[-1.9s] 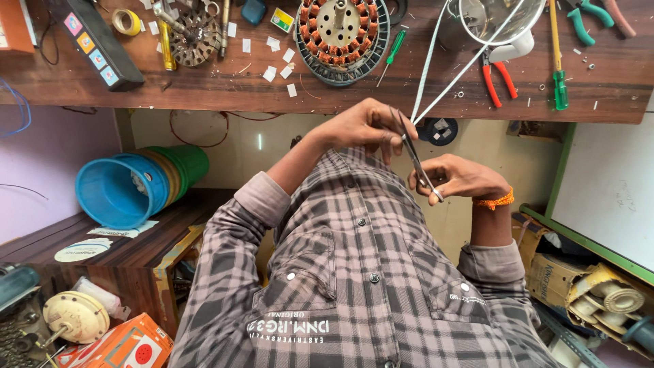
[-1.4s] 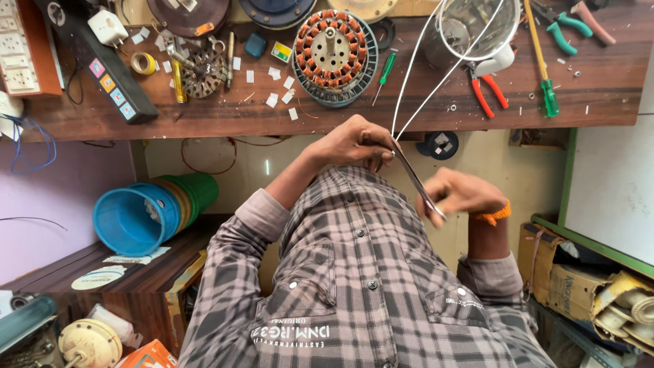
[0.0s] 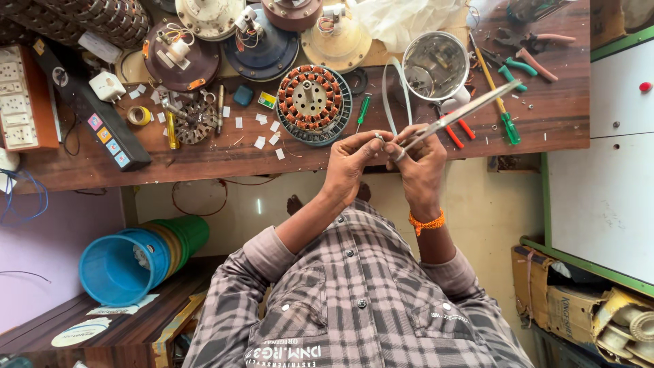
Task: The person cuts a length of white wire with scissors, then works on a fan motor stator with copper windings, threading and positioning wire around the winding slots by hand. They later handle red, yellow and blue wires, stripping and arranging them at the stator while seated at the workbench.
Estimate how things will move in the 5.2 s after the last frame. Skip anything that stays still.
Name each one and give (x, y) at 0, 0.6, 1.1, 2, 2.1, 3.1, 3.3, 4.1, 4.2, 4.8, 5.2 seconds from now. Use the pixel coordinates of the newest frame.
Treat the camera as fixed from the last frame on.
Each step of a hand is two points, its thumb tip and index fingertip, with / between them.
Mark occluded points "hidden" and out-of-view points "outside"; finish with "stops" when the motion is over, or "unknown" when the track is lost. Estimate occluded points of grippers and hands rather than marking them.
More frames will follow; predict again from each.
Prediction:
steel scissors: (446, 122) (432, 136) (422, 119) (436, 124) (434, 121) (406, 159) (397, 167) (370, 164) (365, 172) (373, 149) (393, 135)
long white wire sleeve: (394, 77) (380, 155) (369, 182) (369, 193) (369, 196) (374, 201) (378, 204) (429, 121) (423, 133) (415, 114) (448, 106)
left hand: (377, 143)/(387, 138) (370, 141)/(377, 138) (372, 151)/(371, 122) (367, 156)/(372, 138) (367, 157)/(372, 140) (369, 153)/(372, 128) (368, 166)/(374, 150) (345, 128)/(350, 129) (350, 139)/(353, 141) (361, 122)/(363, 127) (374, 115)/(377, 120)
right hand: (388, 144)/(401, 136) (378, 144)/(394, 130) (376, 158)/(390, 128) (373, 158)/(388, 136) (371, 158)/(386, 133) (374, 152)/(393, 142) (381, 159)/(392, 151) (373, 215)/(361, 195) (369, 214)/(357, 194) (382, 189)/(377, 181) (389, 161)/(387, 161)

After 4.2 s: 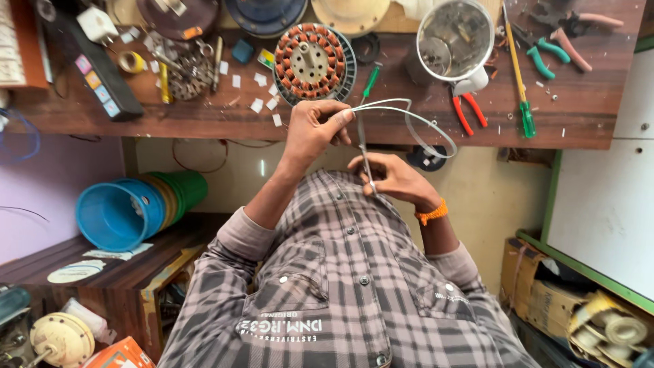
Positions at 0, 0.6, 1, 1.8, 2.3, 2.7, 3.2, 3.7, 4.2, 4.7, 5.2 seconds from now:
steel scissors: (364, 149) (376, 126) (400, 113) (398, 87) stops
long white wire sleeve: (421, 121) (419, 100) (452, 97) (443, 119) stops
copper-wound fan stator in round housing: (313, 63) (313, 63) (313, 63) (313, 63) (318, 68) (316, 84) stops
short white sleeve piece: hidden hidden hidden (292, 124) (272, 128) (266, 96) (278, 103) (311, 58) (321, 70) stops
left hand: (349, 113)/(354, 116) (366, 95)/(367, 101) (381, 89)/(383, 95) (285, 125)/(296, 130) (267, 135)/(280, 141) (262, 89)/(273, 91) (278, 100)/(285, 98) (311, 64)/(306, 38) (315, 73)/(313, 68) stops
right hand: (361, 194)/(352, 172) (378, 170)/(375, 161) (390, 141)/(389, 141) (385, 80)/(376, 80) (353, 42)/(346, 29) outside (353, 72)/(355, 68) (350, 65)/(351, 66) (344, 62)/(343, 69) (334, 62)/(336, 68) (332, 62)/(335, 67)

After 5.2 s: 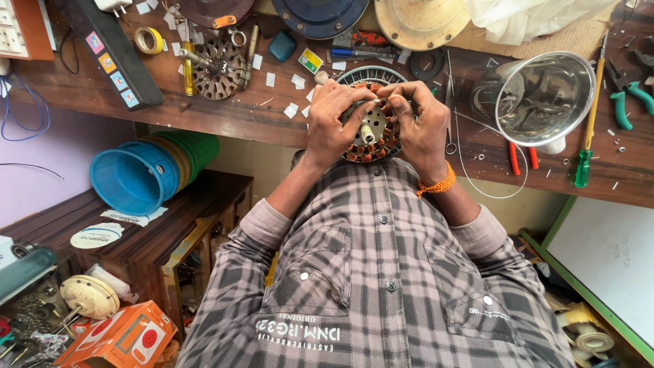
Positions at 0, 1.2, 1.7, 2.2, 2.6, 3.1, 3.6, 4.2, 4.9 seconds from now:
left hand: (371, 105)/(371, 97) (376, 105)/(378, 98) (376, 106)/(379, 98) (374, 111)/(376, 104) (375, 111)/(374, 102) (373, 113)/(374, 105) (376, 119)/(384, 95) (367, 102)/(375, 92) (387, 115)/(395, 112)
right hand: (390, 94)/(390, 93) (389, 108)/(394, 99) (390, 108)/(395, 101) (386, 112)/(391, 105) (386, 113)/(393, 103) (386, 116)/(389, 109) (384, 117)/(388, 110) (391, 120)/(397, 114) (396, 124)/(407, 112)

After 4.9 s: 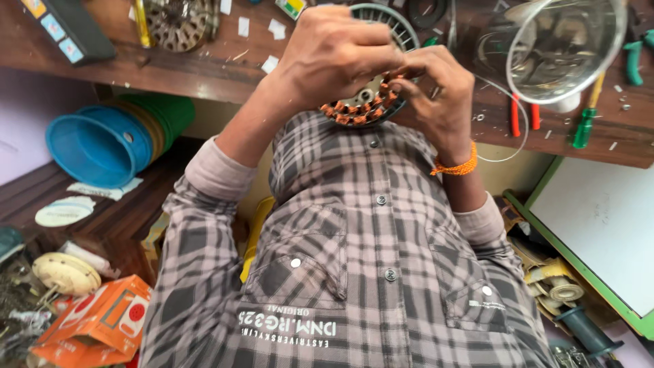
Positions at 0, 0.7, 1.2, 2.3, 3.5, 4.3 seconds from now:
short white sleeve piece: hidden hidden hidden (312, 92) (375, 26) (372, 29)
left hand: (383, 69)/(392, 65) (391, 60)/(388, 57) (393, 58)/(391, 54) (309, 90)/(309, 74) (365, 29)/(365, 16) (363, 31)/(364, 21)
right hand: (392, 80)/(404, 66) (392, 79)/(397, 63) (390, 78)/(398, 69) outside (387, 25)/(385, 31) (384, 30)/(384, 35)

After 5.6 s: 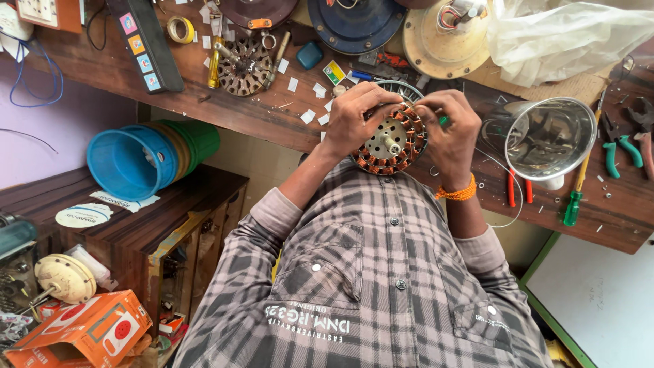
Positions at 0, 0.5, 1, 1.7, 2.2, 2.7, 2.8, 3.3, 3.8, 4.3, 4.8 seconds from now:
short white sleeve piece: (408, 103) (404, 109) (402, 114) (413, 109) (427, 114) hidden hidden hidden hidden (430, 117) hidden
left hand: (397, 107)/(397, 98) (397, 111)/(398, 103) (404, 120)/(415, 87) (394, 109)/(399, 100) (417, 109)/(430, 96) (429, 110)/(452, 104) (430, 111)/(456, 103) (434, 109)/(454, 95) (442, 106)/(455, 90) (449, 107)/(464, 101) (443, 111)/(466, 104)
right hand: (415, 106)/(418, 100) (408, 112)/(413, 105) (406, 113)/(412, 109) (424, 110)/(426, 110) (429, 112)/(438, 105) (434, 110)/(442, 106) (432, 109)/(440, 105) (427, 111)/(437, 111) (421, 118)/(430, 113) (433, 120)/(439, 112) (432, 120)/(436, 116)

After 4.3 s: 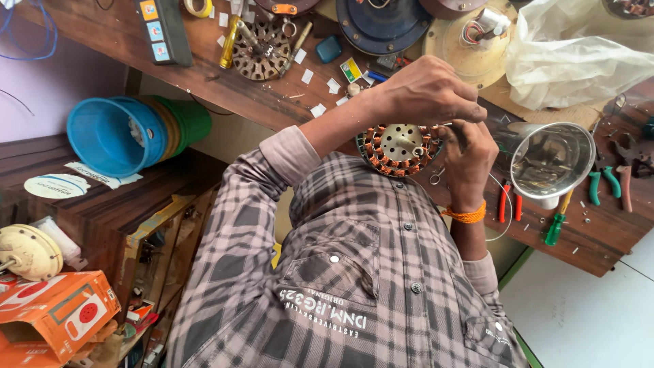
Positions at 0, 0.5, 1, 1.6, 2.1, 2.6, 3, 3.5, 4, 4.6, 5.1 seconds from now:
short white sleeve piece: hidden hidden hidden hidden hidden hidden (414, 88) (421, 103) stops
left hand: (463, 118)/(478, 114) (456, 121)/(480, 118) (460, 114)/(476, 112) (401, 95)/(417, 90) (406, 96)/(417, 84) (418, 98)/(432, 83) (411, 87)/(415, 85) (413, 102)/(415, 94) stops
right hand: (442, 129)/(449, 122) (440, 129)/(446, 126) (442, 126)/(449, 120) (475, 143)/(476, 139) (445, 125)/(439, 123) (448, 109)/(442, 108) (454, 105)/(447, 108) (437, 109)/(433, 112) stops

